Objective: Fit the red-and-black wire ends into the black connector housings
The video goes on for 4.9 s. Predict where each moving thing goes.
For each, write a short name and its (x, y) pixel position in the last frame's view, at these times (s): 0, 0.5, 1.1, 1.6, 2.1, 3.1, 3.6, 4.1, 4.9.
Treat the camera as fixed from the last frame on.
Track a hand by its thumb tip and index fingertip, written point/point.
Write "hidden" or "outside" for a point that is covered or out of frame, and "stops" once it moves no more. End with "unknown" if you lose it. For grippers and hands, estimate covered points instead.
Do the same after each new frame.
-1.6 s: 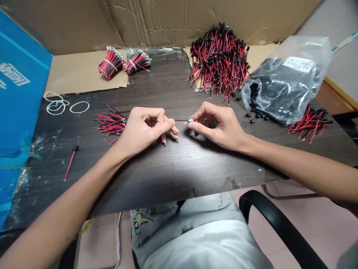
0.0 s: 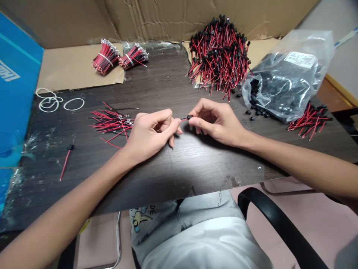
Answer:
black connector housing with black lead: (189, 117) (188, 120) (188, 119) (188, 119) (188, 121) (195, 102) (197, 99) (275, 24) hidden
red wire: (181, 120) (182, 122) (183, 121) (184, 121) (184, 122) (185, 111) (188, 114) (261, 44) hidden
left hand: (182, 122)/(164, 138) (188, 119)/(165, 133) (192, 118)/(163, 131) (190, 119)/(163, 133) (187, 121)/(165, 136) (176, 122)/(177, 121) (180, 126)/(181, 126) (179, 130)/(178, 132) (160, 113)/(161, 115)
right hand: (186, 127)/(192, 121) (185, 128)/(192, 124) (187, 129)/(193, 125) (187, 127)/(192, 124) (186, 129)/(193, 127) (193, 106)/(195, 103) (192, 114)/(182, 110) (249, 51)/(259, 49) (247, 54)/(240, 67)

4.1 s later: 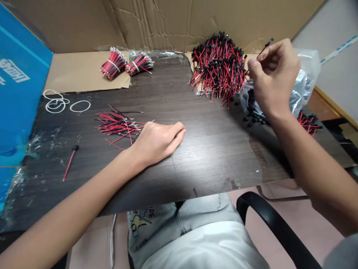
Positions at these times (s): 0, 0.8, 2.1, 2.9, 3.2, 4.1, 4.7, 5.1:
black connector housing: hidden hidden (199, 118) (198, 114) (202, 109) (193, 124) (192, 127) (192, 127)
left hand: (182, 133)/(181, 135) (164, 117)/(165, 119) (139, 110)/(139, 109) (147, 111)/(146, 116) (147, 110)/(147, 116) (180, 126)/(179, 125) (183, 129)/(183, 131) (183, 129)/(184, 132)
right hand: (247, 64)/(256, 63) (245, 66)/(239, 77) (204, 122)/(196, 120) (199, 117)/(195, 110) (202, 111)/(196, 108) (193, 132)/(191, 116) (191, 139)/(195, 126) (189, 137)/(192, 128)

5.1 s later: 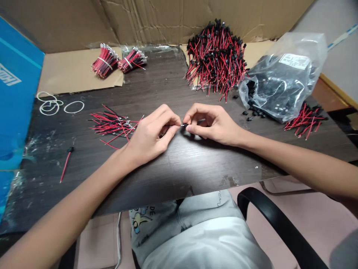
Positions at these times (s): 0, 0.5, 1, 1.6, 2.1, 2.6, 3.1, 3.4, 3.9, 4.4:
black connector housing: (186, 125) (185, 126) (184, 127) (184, 127) (184, 124) (183, 129) (185, 122) (190, 114) stops
black wire: (182, 125) (181, 125) (181, 126) (181, 127) (181, 124) (180, 122) (179, 120) (177, 109) stops
red wire: hidden hidden hidden hidden hidden hidden hidden hidden (143, 108) (161, 119)
left hand: (177, 127)/(179, 130) (176, 126)/(178, 129) (177, 129)/(180, 130) (177, 127)/(179, 130) (176, 126)/(180, 127) (175, 129)/(178, 134) (170, 119)/(175, 119) (134, 94)/(125, 78) (145, 113)/(146, 98) (163, 112)/(159, 112)
right hand: (183, 135)/(187, 126) (185, 133)/(186, 128) (188, 131)/(184, 130) (188, 130)/(182, 122) (188, 129)/(182, 117) (187, 133)/(175, 123) (188, 126)/(180, 113) (192, 119)/(188, 106) stops

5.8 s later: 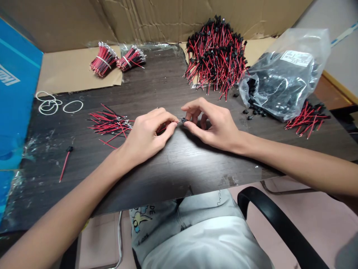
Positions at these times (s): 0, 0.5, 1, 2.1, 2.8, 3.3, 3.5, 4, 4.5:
black connector housing: (183, 120) (183, 121) (183, 122) (183, 126) (183, 131) (181, 116) (181, 109) (179, 88) hidden
red wire: (179, 123) (179, 122) (179, 122) (178, 123) (174, 117) (171, 113) (170, 111) (178, 95) hidden
left hand: (176, 124)/(178, 127) (175, 126)/(175, 126) (174, 126)/(175, 126) (174, 126)/(175, 125) (174, 134)/(176, 135) (170, 119)/(172, 116) (169, 118)/(172, 112) (172, 121)/(177, 107) (173, 122)/(175, 118)
right hand: (186, 125)/(181, 114) (186, 125)/(181, 113) (182, 128)/(181, 113) (184, 130)/(181, 113) (182, 138)/(176, 121) (185, 125)/(172, 112) (188, 120)/(171, 102) (187, 118)/(171, 102) (207, 75)/(205, 62)

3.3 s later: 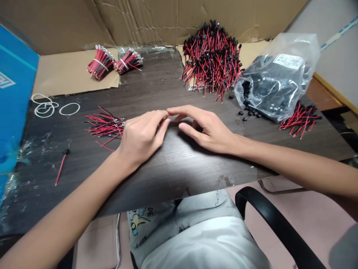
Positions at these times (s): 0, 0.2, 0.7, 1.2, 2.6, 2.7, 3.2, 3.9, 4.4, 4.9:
black connector housing: (178, 118) (177, 111) (175, 91) hidden hidden hidden hidden hidden hidden hidden
red wire: (168, 115) (166, 113) (173, 98) hidden hidden hidden hidden hidden hidden hidden
black connector housing: hidden hidden hidden hidden (187, 122) (186, 121) (183, 117) (180, 125) stops
black wire: hidden hidden hidden hidden hidden hidden (141, 125) (171, 127) (175, 128) (177, 130)
left hand: (167, 121)/(168, 117) (165, 120)/(168, 114) (169, 123)/(173, 109) (169, 124)/(171, 120) (126, 115)/(131, 113) (127, 119)/(128, 120) (137, 128)/(137, 131) (178, 127)/(172, 131) (178, 129)/(173, 133) (182, 131)/(175, 137)
right hand: (181, 127)/(168, 114) (184, 122)/(167, 104) (183, 120)/(167, 104) (203, 78)/(200, 65) (188, 124)/(191, 121) (186, 124)/(190, 122) (184, 121)/(183, 113) (180, 137)/(182, 122) (179, 135)/(179, 124) (179, 139)/(187, 131)

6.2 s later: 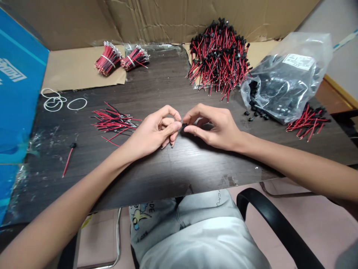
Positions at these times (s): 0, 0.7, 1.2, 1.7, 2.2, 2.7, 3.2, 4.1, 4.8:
black connector housing: (184, 126) (184, 127) (193, 106) (193, 107) (185, 121) (184, 123) (184, 123) (185, 120) (183, 124)
black wire: (181, 125) (181, 127) (178, 105) (178, 108) (179, 121) hidden hidden hidden hidden
red wire: (172, 144) (174, 143) (150, 135) (160, 141) (176, 123) (181, 124) (181, 123) (182, 120) hidden
left hand: (187, 125)/(179, 122) (188, 130)/(181, 137) (158, 97)/(152, 106) (162, 140)/(156, 144) (175, 123)/(173, 125) (181, 125)/(178, 125) (181, 125)/(178, 123) (179, 124)/(180, 124) (179, 127)/(181, 126)
right hand: (185, 137)/(184, 125) (185, 131)/(187, 128) (192, 111)/(194, 106) (190, 113)/(193, 107) (186, 129)/(188, 125) (184, 132)/(188, 127) (186, 132)/(190, 124) (187, 127)/(192, 121) (183, 132)/(190, 127)

